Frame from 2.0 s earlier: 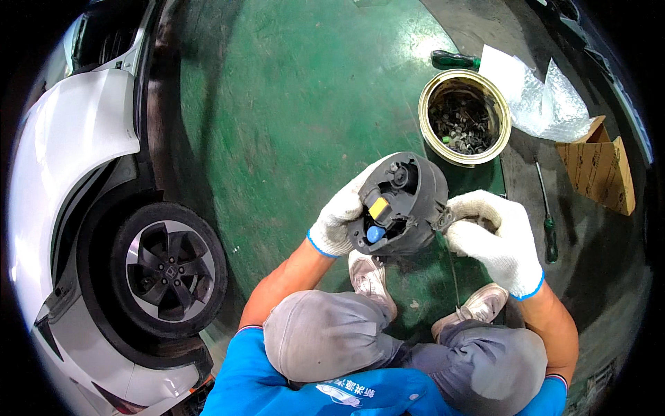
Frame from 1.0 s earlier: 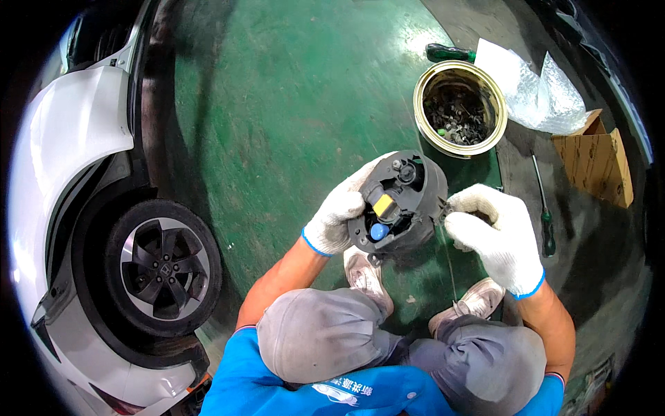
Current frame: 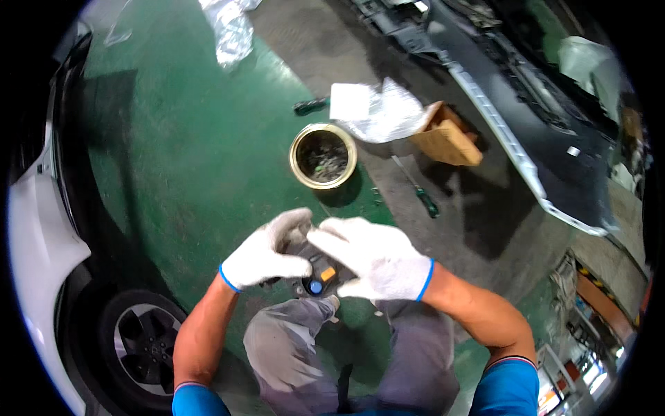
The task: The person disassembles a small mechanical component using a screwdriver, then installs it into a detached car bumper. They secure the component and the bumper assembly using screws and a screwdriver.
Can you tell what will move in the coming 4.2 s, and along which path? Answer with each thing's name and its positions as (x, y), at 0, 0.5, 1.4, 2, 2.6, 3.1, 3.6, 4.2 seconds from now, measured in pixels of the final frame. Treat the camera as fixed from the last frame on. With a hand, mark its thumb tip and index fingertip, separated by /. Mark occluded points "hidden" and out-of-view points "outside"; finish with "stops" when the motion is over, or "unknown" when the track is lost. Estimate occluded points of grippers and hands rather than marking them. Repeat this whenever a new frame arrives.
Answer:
round black fog lamp with blue and yellow parts: (315, 268) outside (644, 202) (584, 81) (509, 52) (500, 57) stops
left hand: (313, 271)/(307, 213) outside/(408, 339) unknown
right hand: (347, 287)/(318, 237) outside unknown

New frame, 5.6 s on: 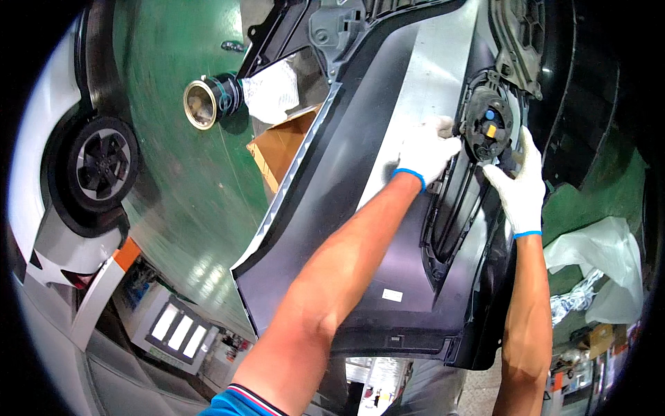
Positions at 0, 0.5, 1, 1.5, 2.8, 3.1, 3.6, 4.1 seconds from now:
round black fog lamp with blue and yellow parts: (486, 124) (491, 121) (499, 116) (492, 120) (484, 121) (492, 118) (495, 118) (485, 117)
left hand: (458, 143)/(446, 123) (459, 140)/(452, 124) (466, 139)/(461, 126) (465, 133)/(462, 126) (456, 120)/(457, 125) (453, 118)/(454, 121) (455, 125)/(456, 125) (461, 127)/(458, 128)
right hand: (491, 168)/(525, 129) (478, 154)/(504, 99) (487, 148)/(514, 100) (475, 151)/(509, 97) (479, 147)/(491, 91) (489, 146)/(500, 89) (495, 146)/(502, 88) (485, 144)/(493, 90)

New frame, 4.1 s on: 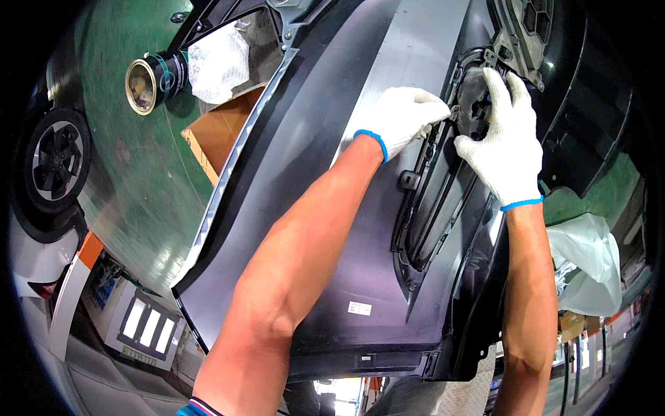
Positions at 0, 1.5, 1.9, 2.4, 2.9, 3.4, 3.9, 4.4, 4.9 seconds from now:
left hand: (446, 111)/(441, 111) (441, 115)/(435, 108) (444, 117)/(439, 109) (443, 116)/(439, 109) (439, 117)/(434, 111) (436, 116)/(429, 110) (436, 118)/(426, 110) (336, 132)/(333, 115) (155, 244)/(158, 234)
right hand: (475, 133)/(493, 71) (471, 130)/(488, 72) (471, 148)/(493, 75) (470, 149)/(495, 79) (462, 154)/(512, 95) (460, 152)/(507, 94) (507, 208)/(544, 165) (398, 329)/(430, 287) (268, 392)/(280, 370)

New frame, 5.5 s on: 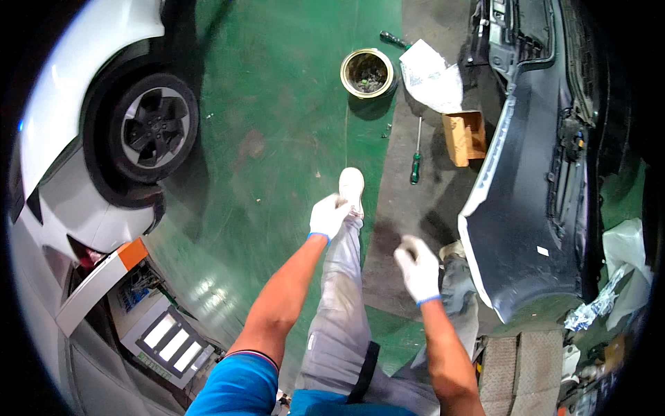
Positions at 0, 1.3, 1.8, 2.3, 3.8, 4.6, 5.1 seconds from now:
long screwdriver with green and black handle: (418, 152) (413, 156) (416, 161) (416, 161) (420, 162) (418, 168) (417, 174)
left hand: (351, 204)/(345, 201) (382, 140)/(380, 135) (374, 136)/(372, 133) (391, 129)/(388, 119) (374, 125)/(375, 122) (395, 128)/(394, 125) (386, 126)/(385, 122)
right hand: (402, 252)/(408, 238) (414, 188)/(424, 182) (417, 195)/(426, 188) (416, 196)/(425, 189) (420, 200)/(427, 192) (421, 205)/(428, 198) (420, 214)/(429, 207)

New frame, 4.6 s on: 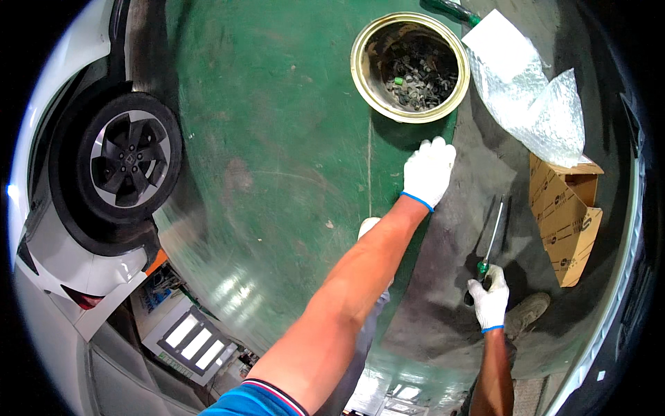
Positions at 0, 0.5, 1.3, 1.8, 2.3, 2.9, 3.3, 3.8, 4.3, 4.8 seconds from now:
long screwdriver with green and black handle: (487, 256) (487, 266) (489, 265) (490, 266) (490, 268) (463, 338) outside hidden hidden hidden
small silver screws: (443, 161) (443, 161) (443, 161) (443, 161) (440, 157) (463, 275) outside hidden hidden hidden
left hand: (446, 162)/(444, 157) (432, 160)/(430, 152) (432, 162)/(426, 153) (418, 157)/(423, 152) (446, 162)/(435, 151) (404, 263)/(412, 247) outside unknown
right hand: (473, 283)/(484, 271) (471, 293)/(483, 282) (472, 293)/(483, 280) (473, 291)/(483, 279) (474, 294)/(486, 282) (452, 377)/(467, 349) outside unknown

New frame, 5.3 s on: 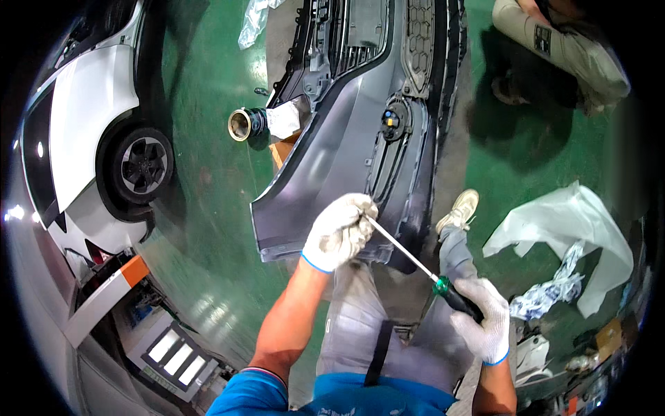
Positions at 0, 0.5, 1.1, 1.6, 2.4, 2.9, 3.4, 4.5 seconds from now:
long screwdriver with green and black handle: (429, 274) (474, 247) (444, 123) (422, 86) (417, 85) (400, 85) (395, 88) (392, 92)
small silver screws: (365, 213) (403, 205) (413, 114) (405, 94) (403, 94) (393, 98) stops
left hand: (353, 213)/(366, 203) (395, 205)/(401, 197) (411, 116)/(413, 115) (411, 96)/(409, 93) (414, 94)/(412, 91) (424, 110)/(422, 105) (433, 156)/(443, 152) (446, 137)/(456, 139)
right hand: (457, 317)/(462, 288) (509, 292)/(512, 260) (485, 148)/(467, 122) (450, 87)/(430, 78) (441, 80)/(422, 75) (412, 81)/(402, 72) (402, 84)/(399, 74) (387, 86)/(399, 85)

